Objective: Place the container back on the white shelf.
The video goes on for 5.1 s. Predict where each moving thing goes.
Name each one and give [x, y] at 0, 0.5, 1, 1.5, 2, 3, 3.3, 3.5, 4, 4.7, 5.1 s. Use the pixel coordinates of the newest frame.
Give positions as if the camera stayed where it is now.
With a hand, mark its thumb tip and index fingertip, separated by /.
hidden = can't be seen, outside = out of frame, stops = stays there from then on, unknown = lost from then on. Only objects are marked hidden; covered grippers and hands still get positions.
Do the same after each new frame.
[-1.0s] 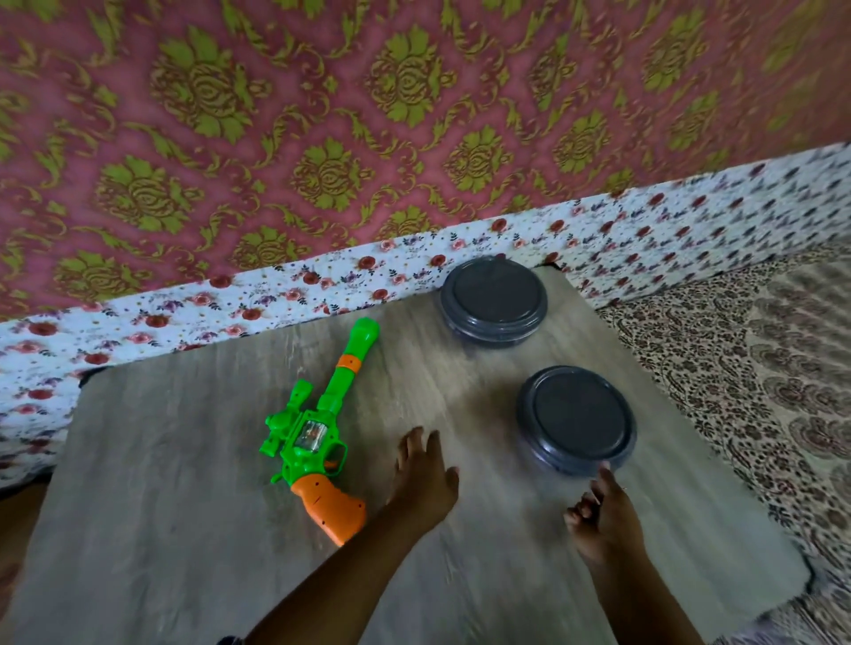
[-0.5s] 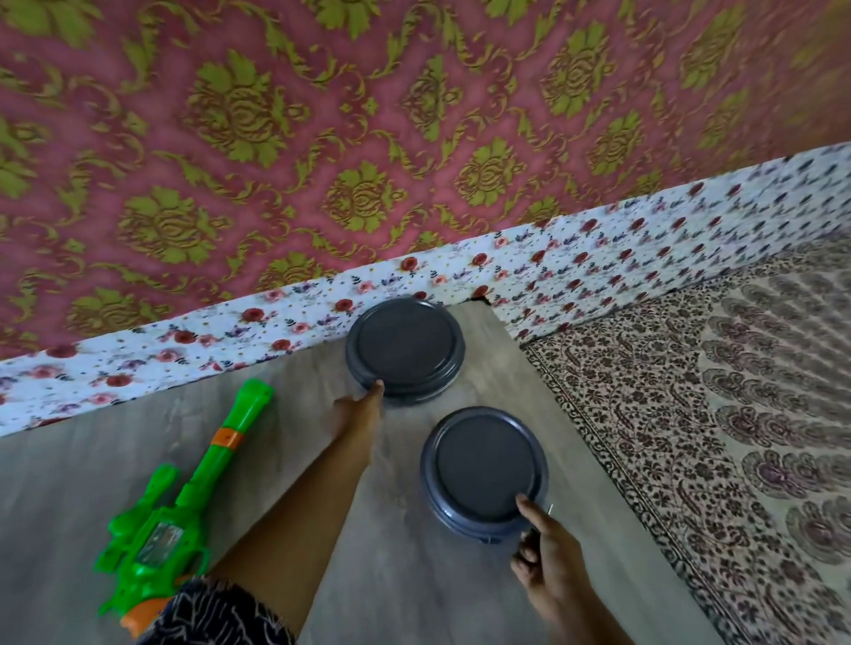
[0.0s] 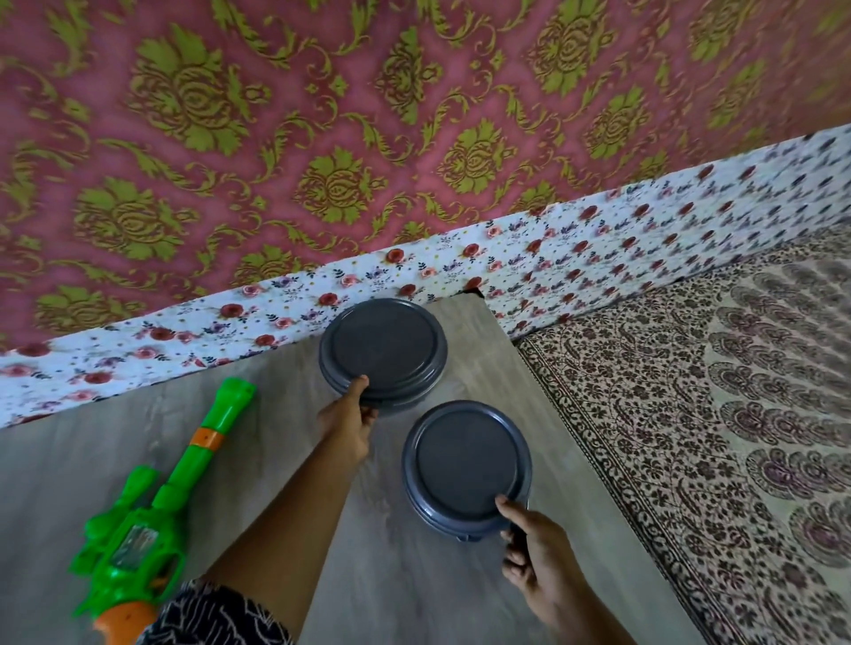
large gray round lidded container: [383, 351] [217, 486] outside outside hidden hidden outside outside outside stops
smaller dark gray round lidded container: [467, 468] [408, 532] outside outside outside hidden hidden hidden outside outside outside
small black-handled screwdriver: [519, 537] [471, 608] outside outside outside outside outside outside outside hidden hidden
left hand: [370, 381]/[368, 394] [189, 535]/[186, 534] outside outside unknown
right hand: [491, 500]/[511, 518] [444, 570]/[472, 596] outside outside outside unknown

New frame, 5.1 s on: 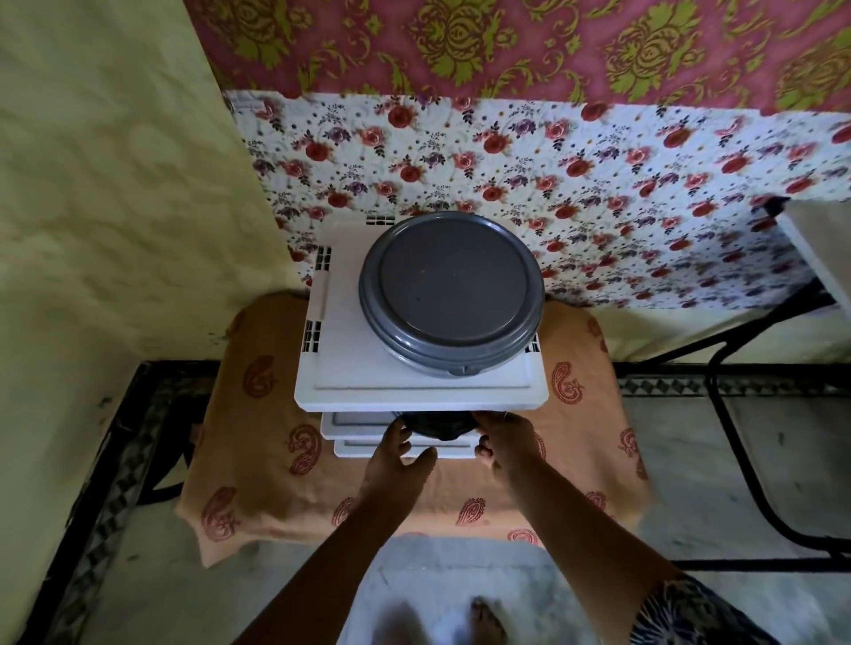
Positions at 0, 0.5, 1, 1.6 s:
small black-handled screwdriver: hidden [474, 479] [323, 340] [325, 347]
left hand: [432, 449]/[413, 414] [368, 460]/[318, 422] [346, 439]/[288, 393] [342, 440]/[296, 391]
right hand: [470, 412]/[477, 419] [463, 476]/[446, 482] [324, 348]/[326, 332] [325, 349]/[323, 331]

